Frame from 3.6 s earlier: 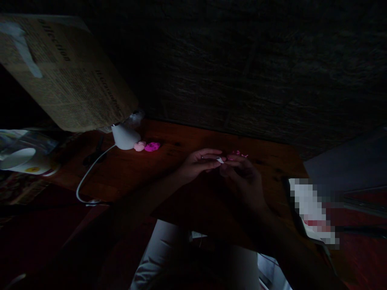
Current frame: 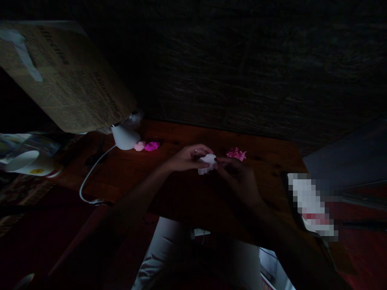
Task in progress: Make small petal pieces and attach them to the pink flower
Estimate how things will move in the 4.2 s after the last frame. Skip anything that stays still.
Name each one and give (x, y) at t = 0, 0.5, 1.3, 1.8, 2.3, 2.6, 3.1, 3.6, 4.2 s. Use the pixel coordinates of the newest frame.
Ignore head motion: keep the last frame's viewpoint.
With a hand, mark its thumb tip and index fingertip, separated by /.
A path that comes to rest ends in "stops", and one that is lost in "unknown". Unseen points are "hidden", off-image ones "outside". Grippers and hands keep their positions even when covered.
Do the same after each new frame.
white clay lump: (207, 163) (209, 163) (208, 162) (209, 163) (208, 163) (196, 149) (197, 153) (197, 151) (195, 150)
left hand: (208, 167)/(212, 156) (212, 168)/(214, 158) (215, 166)/(212, 161) (216, 169)/(217, 159) (214, 160)/(216, 152) (201, 144)/(203, 138) (202, 153)/(204, 147) (199, 150)/(201, 144) (204, 151)/(204, 148)
right hand: (215, 167)/(215, 160) (218, 166)/(215, 164) (217, 167)/(214, 163) (217, 170)/(215, 169) (218, 168)/(217, 166) (220, 167)/(221, 166) (218, 168)/(217, 160) (219, 164)/(216, 157) (222, 162)/(219, 156)

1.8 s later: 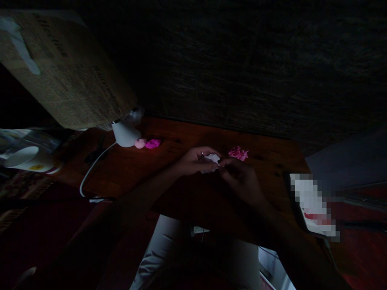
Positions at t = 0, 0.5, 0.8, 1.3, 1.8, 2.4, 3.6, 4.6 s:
white clay lump: (211, 161) (210, 162) (198, 147) (198, 151) (198, 149) (196, 148) (208, 161) (207, 163)
left hand: (218, 168)/(219, 158) (216, 159)/(218, 150) (203, 142)/(205, 136) (204, 151)/(206, 145) (200, 148)/(203, 142) (205, 150)/(206, 146) (217, 163)/(213, 155) (216, 166)/(216, 158)
right hand: (220, 169)/(217, 168) (221, 167)/(220, 165) (222, 166)/(223, 164) (220, 167)/(219, 159) (222, 163)/(219, 156) (225, 161)/(222, 154) (218, 166)/(215, 162) (220, 166)/(215, 166)

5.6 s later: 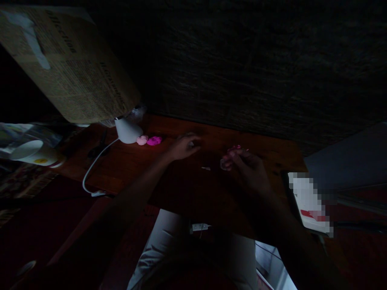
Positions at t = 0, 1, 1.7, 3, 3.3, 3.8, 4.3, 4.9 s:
left hand: (199, 148)/(201, 141) (223, 170)/(225, 163) (222, 164)/(222, 162) (220, 163)/(222, 161) (219, 162)/(223, 161) (221, 164)/(224, 160) (222, 165)/(224, 160) (221, 160)/(225, 156)
right hand: (229, 153)/(226, 156) (220, 160)/(224, 157) (222, 156)/(218, 153) (219, 161)/(220, 152) (221, 160)/(222, 151) (220, 161)/(225, 156) (221, 160)/(226, 160) (223, 159)/(225, 153)

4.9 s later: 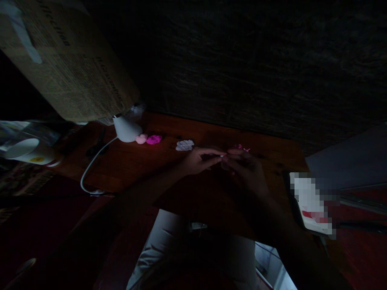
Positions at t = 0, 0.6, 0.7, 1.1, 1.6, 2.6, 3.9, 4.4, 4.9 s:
left hand: (222, 160)/(226, 156) (222, 167)/(227, 156) (222, 168)/(227, 156) (224, 164)/(227, 157) (223, 159)/(223, 155) (220, 153)/(220, 148) (223, 162)/(222, 144) stops
right hand: (224, 159)/(226, 153) (224, 159)/(240, 165) (224, 160)/(242, 167) (224, 160)/(233, 165) (224, 158)/(230, 157) (229, 155)/(230, 157) (224, 157)/(223, 157) stops

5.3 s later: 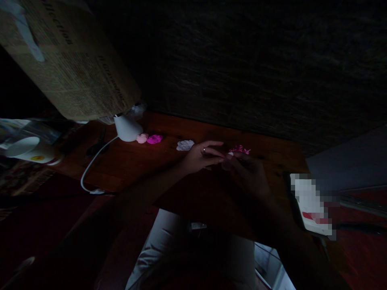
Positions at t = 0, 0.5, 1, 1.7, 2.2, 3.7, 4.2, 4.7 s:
small white clay petal: (208, 168) (208, 168) (209, 169) (215, 162) (217, 158) (222, 155) stops
left hand: (223, 162)/(223, 144) (217, 156)/(216, 146) (208, 173)/(210, 170) (214, 167)/(217, 161) (217, 167)/(217, 158) (220, 157)/(222, 155) stops

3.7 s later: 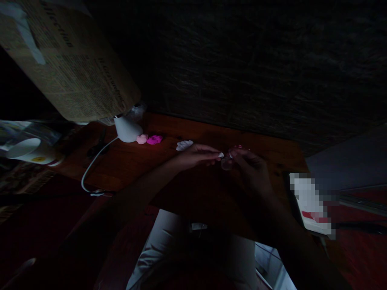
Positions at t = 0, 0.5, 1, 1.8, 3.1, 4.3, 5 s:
right hand: (231, 153)/(230, 153) (229, 156)/(230, 153) (228, 156)/(228, 153) (226, 158)/(226, 153) (225, 158)/(224, 154) (226, 159)/(224, 153) (226, 155)/(223, 156)

